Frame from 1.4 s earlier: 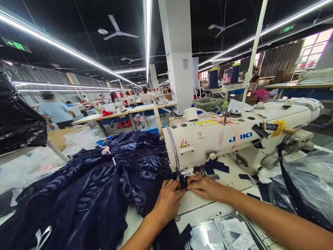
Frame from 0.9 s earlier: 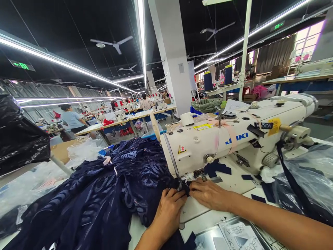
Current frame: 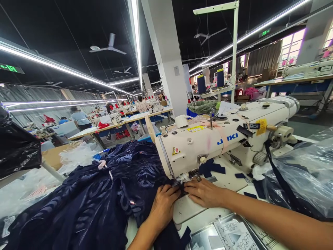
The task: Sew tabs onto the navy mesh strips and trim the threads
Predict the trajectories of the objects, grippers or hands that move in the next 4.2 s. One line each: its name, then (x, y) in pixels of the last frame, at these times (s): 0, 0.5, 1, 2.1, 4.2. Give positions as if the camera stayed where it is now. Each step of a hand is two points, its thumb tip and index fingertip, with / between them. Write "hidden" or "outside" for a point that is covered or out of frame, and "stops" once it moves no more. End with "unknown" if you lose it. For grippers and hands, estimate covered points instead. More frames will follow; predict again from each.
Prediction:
navy mesh strip: (177, 187) (171, 183) (167, 183) (166, 178) hidden
small navy fabric tab: (250, 196) hidden hidden hidden (238, 177)
left hand: (172, 200)/(183, 194) (174, 194)/(179, 193) (171, 192)/(176, 186) (173, 188)/(177, 179) unknown

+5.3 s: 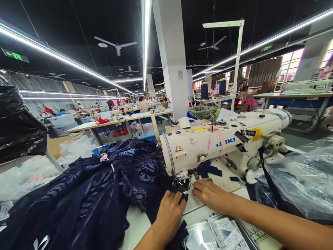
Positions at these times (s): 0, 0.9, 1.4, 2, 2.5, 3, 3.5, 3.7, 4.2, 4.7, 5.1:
navy mesh strip: (178, 197) (179, 196) (180, 194) (179, 192) (178, 190) (178, 188) (177, 188) (176, 190) stops
small navy fabric tab: (194, 186) (183, 186) (182, 187) (181, 186) (180, 184) (181, 184) hidden hidden hidden hidden hidden
left hand: (179, 201)/(180, 209) (178, 220)/(185, 209) (178, 218)/(185, 210) (179, 210)/(186, 204) (181, 204)/(186, 199) (179, 201)/(185, 197) (179, 197)/(177, 191) (179, 205)/(179, 191) (182, 207)/(181, 192) (184, 212)/(182, 193) (184, 212)/(182, 194)
right hand: (200, 192)/(197, 197) (188, 190)/(187, 196) (186, 192)/(184, 196) (189, 193)/(182, 194) (190, 188)/(181, 190) (191, 185)/(179, 185) (190, 185)/(179, 184) (191, 186)/(182, 184) (194, 188)/(185, 186) (190, 191)/(186, 192) (190, 190)/(183, 190)

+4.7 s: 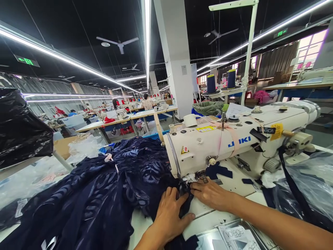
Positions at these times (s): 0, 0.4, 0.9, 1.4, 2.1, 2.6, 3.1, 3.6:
left hand: (192, 217)/(189, 196) (192, 217)/(189, 196) (194, 215)/(189, 195) (192, 208)/(187, 192) (176, 202)/(185, 195) (178, 196)/(183, 198) (180, 203)/(189, 197) (179, 202)/(189, 197)
right hand: (198, 194)/(194, 194) (197, 193)/(190, 192) (197, 191)/(188, 190) (197, 190)/(187, 188) (195, 192)/(189, 192) (194, 196)/(189, 198) (193, 192)/(190, 193) (194, 194)/(190, 196)

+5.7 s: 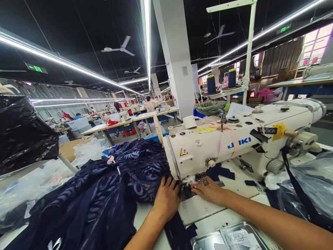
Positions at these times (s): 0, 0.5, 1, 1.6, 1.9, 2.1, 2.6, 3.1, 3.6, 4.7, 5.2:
navy mesh strip: (177, 233) (177, 233) (177, 233) (177, 233) (177, 233) (177, 233) (177, 233) (177, 233) (177, 233) (153, 242) (169, 219)
left hand: (178, 195)/(180, 188) (179, 192)/(181, 188) (179, 190)/(182, 186) (177, 190)/(183, 187) (178, 190)/(182, 188) (177, 190)/(182, 188) (179, 189)/(182, 186) (180, 189)/(182, 185) (177, 190)/(182, 187) (172, 248)/outside unknown
right hand: (192, 189)/(191, 188) (191, 188)/(191, 188) (191, 187)/(190, 188) (194, 187)/(192, 188) (194, 191)/(192, 190) (193, 191)/(191, 189) (192, 189)/(192, 187) (193, 189)/(191, 188) (193, 184)/(191, 184) (167, 213)/(163, 199) (161, 194)/(161, 180)

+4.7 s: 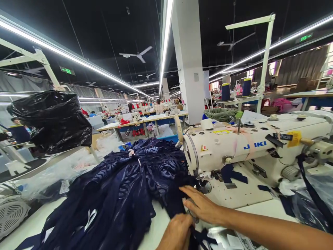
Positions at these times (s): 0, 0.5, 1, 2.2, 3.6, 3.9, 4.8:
navy mesh strip: (183, 208) (187, 205) (201, 184) (199, 195) (198, 193) (198, 190) (198, 188)
small navy fabric tab: (264, 187) (264, 187) (255, 173) (209, 188) (203, 188) (202, 185) (201, 184)
right hand: (183, 201)/(178, 190) (177, 185)/(175, 174) (256, 183)/(253, 186) (212, 196)/(212, 198) (208, 194)/(206, 199) (210, 190)/(205, 193) (211, 187)/(204, 190)

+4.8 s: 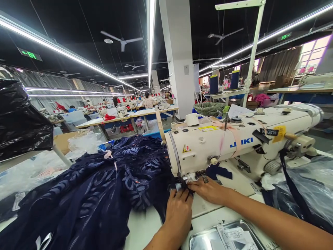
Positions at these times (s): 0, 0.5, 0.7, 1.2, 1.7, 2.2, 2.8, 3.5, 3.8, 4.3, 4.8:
navy mesh strip: (183, 190) (182, 186) (181, 187) (180, 187) (179, 187) (179, 185) (179, 186) (170, 182) (170, 180) (169, 181) (171, 177)
left hand: (186, 204)/(192, 198) (187, 200)/(192, 194) (181, 203)/(192, 197) (177, 199)/(186, 195) (177, 209)/(187, 198) (172, 205)/(187, 196) (170, 203)/(185, 191) (174, 194)/(177, 184) (175, 192)/(179, 183) (176, 192)/(180, 183) (177, 189)/(180, 182)
right hand: (196, 188)/(190, 192) (195, 186)/(189, 188) (194, 188)/(191, 189) (193, 194)/(185, 194) (194, 196)/(187, 195) (193, 196)/(188, 195) (194, 195)/(186, 191) (190, 183)/(187, 184) (190, 186)/(188, 185) stops

